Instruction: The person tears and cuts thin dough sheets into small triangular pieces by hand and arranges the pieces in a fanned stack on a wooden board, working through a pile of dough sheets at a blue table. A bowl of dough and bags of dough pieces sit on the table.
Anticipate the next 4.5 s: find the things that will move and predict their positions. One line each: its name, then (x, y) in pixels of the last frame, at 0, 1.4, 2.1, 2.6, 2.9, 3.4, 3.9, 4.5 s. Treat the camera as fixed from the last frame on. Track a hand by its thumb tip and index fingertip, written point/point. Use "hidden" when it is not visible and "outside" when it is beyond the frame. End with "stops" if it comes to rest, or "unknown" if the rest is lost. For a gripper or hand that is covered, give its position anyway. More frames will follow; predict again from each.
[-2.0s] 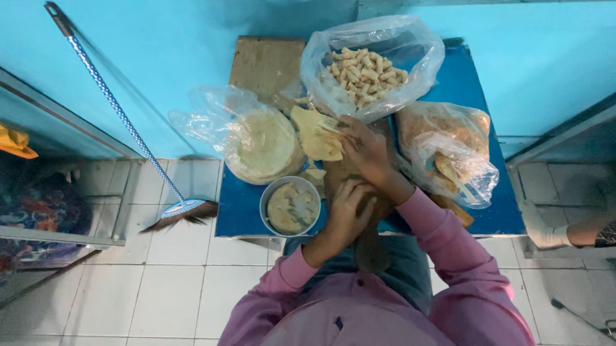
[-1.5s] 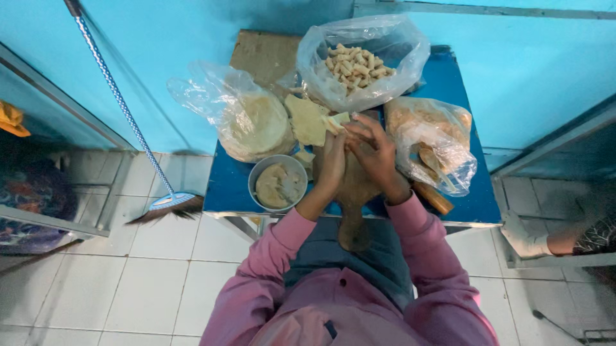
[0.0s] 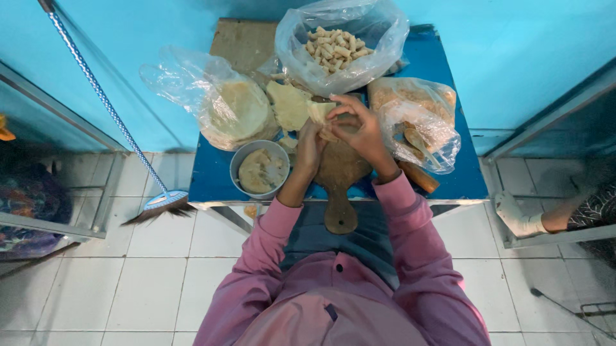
stack of cut dough sheets: (321, 115) (310, 119) (324, 124) (325, 128) (314, 121) (305, 119) (309, 119) (322, 119)
thin triangular dough piece: hidden hidden hidden (339, 117) (358, 98) (336, 115) (341, 121) hidden
left hand: (319, 118)/(327, 104) (302, 114)/(316, 104) (312, 111)/(330, 108) (325, 122)/(332, 110) (306, 117)/(315, 108) (300, 120)/(306, 109) (297, 117)/(310, 107) (321, 124)/(330, 113)
right hand: (332, 128)/(332, 98) (343, 120)/(345, 95) (330, 126)/(336, 100) (340, 113)/(351, 89) (365, 99)/(378, 80) (341, 122)/(340, 104) (334, 127)/(336, 102) (330, 127)/(333, 104)

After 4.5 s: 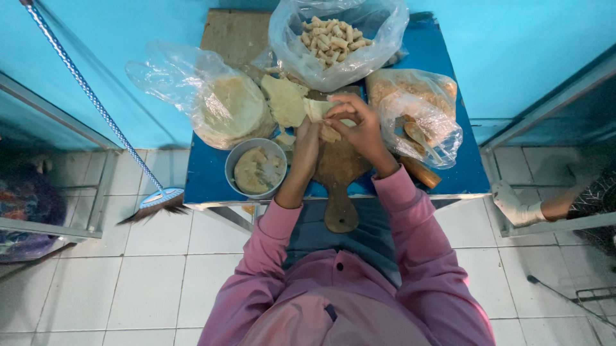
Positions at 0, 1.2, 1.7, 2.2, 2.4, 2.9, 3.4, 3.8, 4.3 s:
stack of cut dough sheets: (320, 114) (323, 119) (318, 116) (310, 117) (304, 115) (305, 115) (319, 119) stops
thin triangular dough piece: hidden hidden (330, 108) (355, 101) (335, 109) (336, 114) (345, 120) hidden hidden
left hand: (319, 119)/(327, 108) (323, 123)/(329, 113) (323, 120)/(325, 116) (303, 114)/(315, 107) (296, 113)/(306, 104) (296, 113)/(308, 103) (306, 110)/(320, 108) (323, 119)/(329, 109) (317, 122)/(326, 115)
right hand: (328, 123)/(331, 99) (335, 119)/(337, 93) (329, 128)/(332, 93) (360, 96)/(372, 74) (344, 117)/(342, 94) (345, 125)/(338, 103) (326, 127)/(332, 104) (330, 123)/(336, 99) (328, 128)/(332, 96)

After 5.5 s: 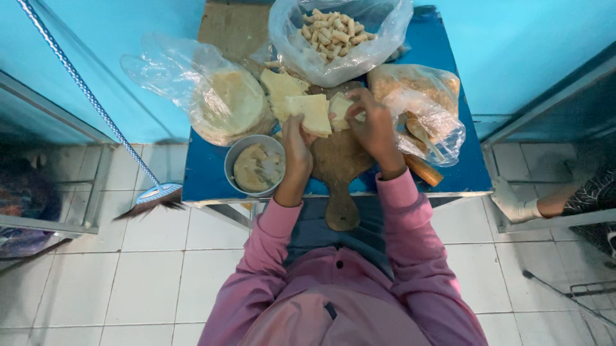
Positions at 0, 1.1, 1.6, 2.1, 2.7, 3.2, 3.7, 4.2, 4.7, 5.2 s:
stack of cut dough sheets: (310, 113) (323, 114) (326, 118) (325, 121) (303, 112) (306, 112) (307, 112) (308, 114) (318, 114) (320, 116)
thin triangular dough piece: hidden hidden (336, 108) (339, 112) (342, 118) (340, 126) (341, 131) (341, 131) (342, 131) hidden
left hand: (299, 114)/(313, 103) (314, 108)/(335, 107) (319, 114)/(331, 113) (324, 116)/(334, 111) (295, 114)/(307, 103) (298, 114)/(308, 103) (299, 116)/(310, 103) (298, 116)/(309, 104) (300, 111)/(317, 102) (324, 119)/(328, 111)
right hand: (348, 118)/(349, 97) (327, 131)/(333, 105) (335, 122)/(337, 96) (349, 111)/(349, 90) (355, 123)/(355, 106) (346, 140)/(341, 124) (355, 127)/(353, 109) (346, 118)/(332, 103) (336, 117)/(343, 94) (332, 117)/(338, 96)

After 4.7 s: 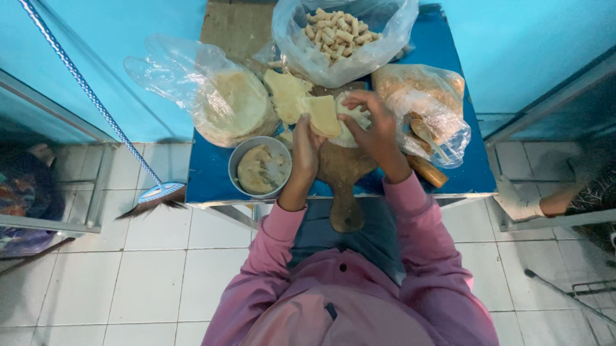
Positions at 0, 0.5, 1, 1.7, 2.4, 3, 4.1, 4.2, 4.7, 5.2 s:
stack of cut dough sheets: (321, 115) (324, 118) (311, 114) (313, 115) (327, 119) (329, 118) (331, 120) (331, 120) (333, 120) (329, 126)
thin triangular dough piece: hidden (334, 107) (348, 119) (341, 140) (349, 145) stops
left hand: (303, 112)/(321, 103) (327, 121)/(331, 112) (303, 117)/(314, 105) (304, 117)/(317, 106) (317, 119)/(338, 116) (331, 124)/(340, 116) (333, 129)/(342, 118) (333, 132)/(342, 119) (334, 131)/(344, 119) (326, 121)/(336, 119)
right hand: (341, 118)/(347, 96) (336, 119)/(342, 98) (362, 124)/(364, 113) (346, 153)/(348, 133) (334, 129)/(343, 106) (341, 126)/(350, 103) (346, 131)/(348, 109) (344, 133)/(348, 109) (348, 127)/(351, 105) (361, 116)/(370, 90)

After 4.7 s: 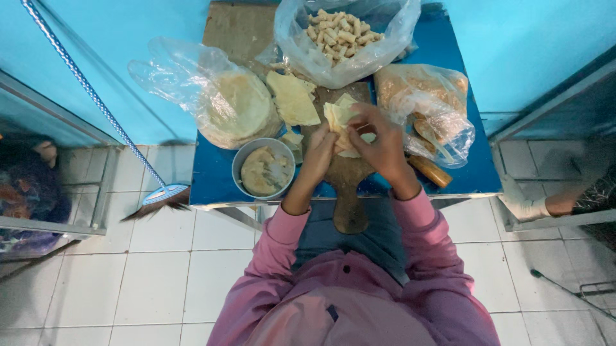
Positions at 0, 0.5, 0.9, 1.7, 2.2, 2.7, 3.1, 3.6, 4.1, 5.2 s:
stack of cut dough sheets: (336, 121) (332, 127) (317, 120) (333, 122) (337, 128) (320, 120) (320, 121) (336, 124) (338, 124) (319, 120)
thin triangular dough piece: (346, 115) (353, 111) (348, 138) (354, 149) (354, 149) hidden hidden hidden hidden hidden
thin triangular dough piece: hidden hidden hidden hidden (353, 116) (348, 146) (347, 153) (347, 161) (347, 161) hidden
thin triangular dough piece: hidden hidden hidden hidden hidden hidden hidden hidden (348, 117) (347, 166)
left hand: (337, 132)/(347, 120) (328, 122)/(339, 120) (310, 118)/(322, 108) (322, 120)/(344, 116) (336, 128)/(344, 121) (312, 121)/(323, 110) (312, 122)/(323, 110) (323, 123)/(347, 120) (338, 133)/(347, 125) (312, 124)/(323, 110)
right hand: (351, 128)/(354, 106) (364, 117)/(372, 90) (358, 148)/(356, 127) (343, 146)/(354, 128) (366, 122)/(373, 102) (360, 156)/(363, 140) (356, 168)/(359, 156) (343, 143)/(353, 125) (352, 131)/(361, 111) (356, 177)/(356, 166)

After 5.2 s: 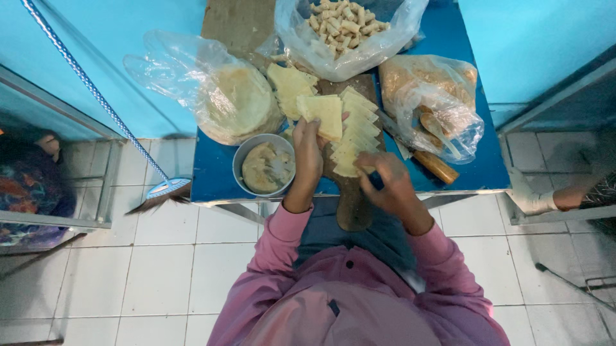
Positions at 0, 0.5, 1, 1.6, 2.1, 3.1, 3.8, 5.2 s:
stack of cut dough sheets: (321, 114) (323, 115) (323, 115) (329, 115) (328, 117) (319, 119) (319, 119) (292, 104)
thin triangular dough piece: hidden hidden hidden hidden (347, 104) (350, 157) (345, 166) (343, 168)
left hand: (315, 119)/(326, 104) (317, 120)/(327, 105) (316, 120)/(327, 105) (327, 120)/(342, 114) (340, 126)/(340, 118) (321, 116)/(324, 106) (322, 116)/(326, 110) (288, 204)/(219, 155)
right hand: (360, 174)/(360, 163) (354, 146)/(347, 126) (358, 134)/(359, 117) (341, 134)/(347, 119) (350, 127)/(364, 99) (358, 167)/(357, 148) (354, 174)/(357, 162) (306, 112)/(291, 92)

